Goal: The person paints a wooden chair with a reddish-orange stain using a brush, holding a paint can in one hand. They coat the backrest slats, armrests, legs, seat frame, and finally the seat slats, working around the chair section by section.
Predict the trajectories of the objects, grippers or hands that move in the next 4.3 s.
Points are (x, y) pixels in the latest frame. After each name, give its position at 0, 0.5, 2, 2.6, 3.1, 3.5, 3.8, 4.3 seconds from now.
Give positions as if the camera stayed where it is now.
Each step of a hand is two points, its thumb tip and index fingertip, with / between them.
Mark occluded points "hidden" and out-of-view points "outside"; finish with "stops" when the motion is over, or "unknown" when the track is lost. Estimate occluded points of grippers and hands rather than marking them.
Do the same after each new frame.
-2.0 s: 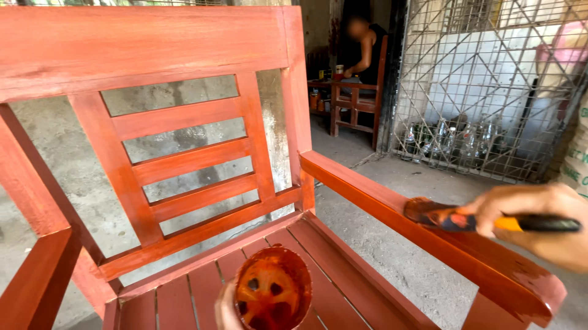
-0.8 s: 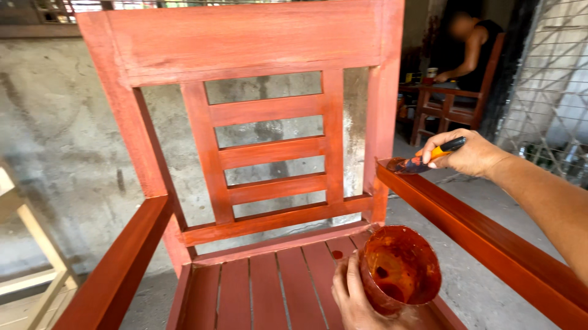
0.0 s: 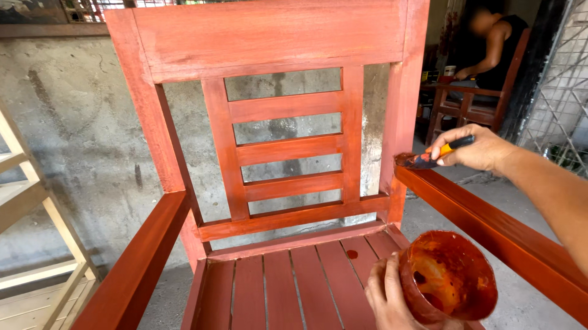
small red paint can: (447, 279) (464, 286) (522, 268) outside outside outside outside outside
paintbrush with yellow and black handle: (435, 154) (524, 181) outside outside outside outside outside outside
left hand: (441, 289)/(390, 250) outside/(408, 261) (529, 316)/(466, 242) outside/(542, 321) outside outside outside outside
right hand: (438, 165)/(432, 157) (528, 193)/(526, 190) outside outside outside outside outside outside

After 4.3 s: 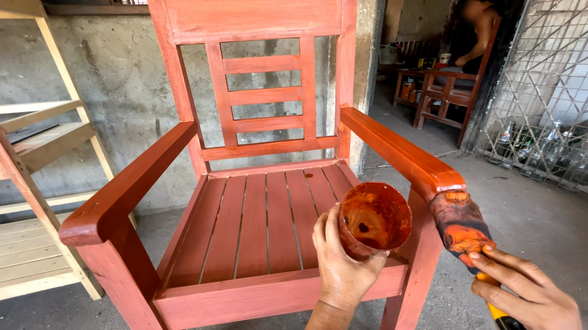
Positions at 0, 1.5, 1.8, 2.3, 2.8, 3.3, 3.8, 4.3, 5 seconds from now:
small red paint can: (374, 220) (331, 215) (329, 214) (320, 215) (307, 215) (297, 225) (280, 232) (277, 238) (271, 257)
paintbrush with yellow and black handle: (475, 257) (487, 183) (507, 202) (402, 193) (397, 248) (394, 242) (380, 227) (373, 216) (375, 211)
left hand: (385, 252)/(335, 205) (346, 244)/(297, 205) (344, 243)/(295, 204) (337, 245)/(285, 206) (325, 244)/(272, 208) (316, 254)/(261, 220) (298, 261)/(244, 225) (293, 266)/(240, 231) (287, 287)/(236, 251)
right hand: (484, 309)/(479, 286) (490, 194)/(479, 198) (511, 211)/(506, 205) (402, 223)/(394, 224) (388, 282)/(385, 276) (386, 235)/(383, 234) (382, 237)/(378, 234) (371, 219)/(375, 221) (363, 215)/(362, 210)

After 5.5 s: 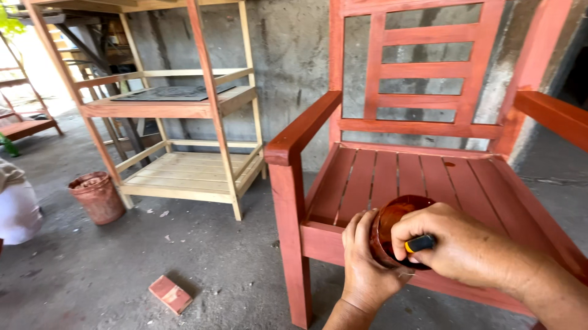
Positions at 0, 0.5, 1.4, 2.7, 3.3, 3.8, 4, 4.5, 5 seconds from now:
small red paint can: (395, 225) (367, 235) (252, 223) (213, 219) (225, 217) (230, 233) (239, 235) (250, 236) (242, 243)
paintbrush with yellow and black handle: (416, 245) (397, 242) (342, 202) (286, 215) (283, 251) (287, 240) (292, 223) (283, 280) (286, 303)
left hand: (412, 263)/(371, 211) (385, 269)/(352, 223) (272, 246)/(230, 216) (238, 235)/(192, 216) (247, 236)/(203, 215) (249, 251)/(208, 229) (257, 254)/(217, 231) (263, 255)/(225, 233) (255, 260)/(219, 240)
right hand: (413, 262)/(409, 255) (408, 253)/(384, 245) (351, 200)/(354, 200) (281, 244)/(284, 241) (277, 279)/(278, 277) (287, 248)/(284, 244) (285, 230)/(286, 228) (280, 286)/(276, 283) (286, 314)/(283, 308)

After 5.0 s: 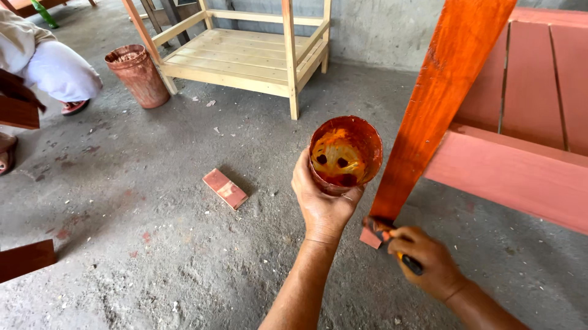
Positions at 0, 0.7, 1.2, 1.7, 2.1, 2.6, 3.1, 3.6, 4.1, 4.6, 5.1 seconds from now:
small red paint can: (345, 155) (339, 156) (333, 156) (361, 156) (353, 158) (357, 157) (364, 150) (365, 150) (347, 154) (373, 137) (374, 123)
paintbrush with yellow and black handle: (392, 242) (379, 241) (392, 234) (394, 244) (378, 254) (419, 253) (439, 246) (459, 240) (420, 263) (464, 226) (462, 227)
left hand: (362, 183)/(310, 146) (355, 183)/(306, 150) (353, 184)/(301, 151) (376, 186)/(328, 150) (370, 186)/(320, 152) (377, 184)/(326, 151) (389, 180)/(331, 143) (393, 179)/(334, 145) (372, 181)/(316, 149) (401, 169)/(337, 132) (408, 162)/(331, 118)
right hand: (391, 255)/(390, 248) (377, 250)/(377, 245) (394, 243)/(390, 238) (394, 254)/(389, 249) (378, 268)/(372, 265) (415, 236)/(426, 238) (446, 235)/(455, 241) (454, 235)/(465, 239) (411, 249)/(420, 250) (476, 222)/(479, 224) (479, 228)/(465, 219)

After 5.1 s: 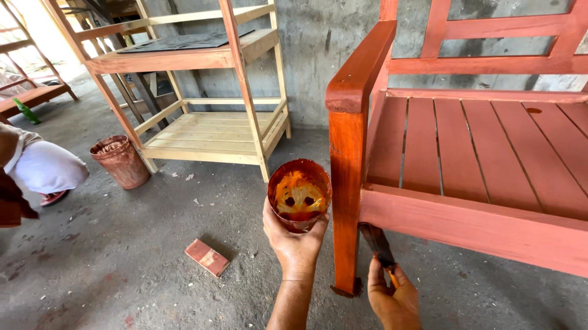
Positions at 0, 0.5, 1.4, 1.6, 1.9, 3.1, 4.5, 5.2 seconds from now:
small red paint can: (299, 194) (294, 190) (307, 184) (310, 185) (310, 181) (411, 193) (283, 169) (281, 167)
paintbrush with yellow and black handle: (386, 258) (392, 246) (473, 201) (573, 223) outside outside (452, 109) (479, 128)
left hand: (326, 217)/(270, 195) (324, 213)/(265, 190) (338, 208)/(276, 185) (340, 209)/(279, 184) (341, 208)/(278, 183) (443, 229)/(368, 183) (316, 196)/(244, 171) (315, 191)/(243, 170)
right hand: (397, 257)/(387, 252) (385, 247)/(388, 247) (465, 202)/(473, 198) (563, 218)/(578, 219) (586, 229)/outside outside (453, 102)/(463, 96) (448, 123)/(466, 125)

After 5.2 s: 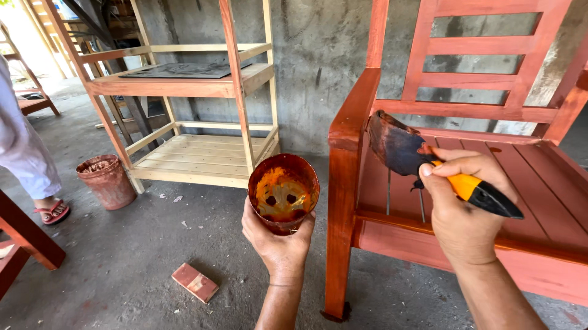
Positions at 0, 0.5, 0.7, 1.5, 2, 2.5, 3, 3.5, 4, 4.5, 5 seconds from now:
small red paint can: (283, 192) (284, 190) (287, 190) (291, 220) (302, 222) (321, 222) (385, 252) (421, 253) (558, 255) outside outside
paintbrush with yellow and black handle: (439, 170) (370, 210) (360, 259) (336, 312) (356, 293) (397, 189) (446, 235) (453, 266) outside outside outside
left hand: (312, 214)/(250, 194) (313, 210)/(252, 193) (315, 211)/(255, 193) (307, 242)/(262, 223) (318, 245)/(272, 225) (344, 242)/(290, 222) (402, 271)/(342, 228) (448, 284)/(383, 230) (582, 302)/(517, 231) outside/(554, 252) outside/(576, 242)
right hand: (418, 164)/(430, 167) (371, 218)/(367, 227) (366, 268)/(363, 274) (334, 313)/(333, 312) (360, 299)/(355, 297) (392, 195)/(394, 189) (461, 251)/(454, 252) (456, 275)/(452, 275) outside outside outside

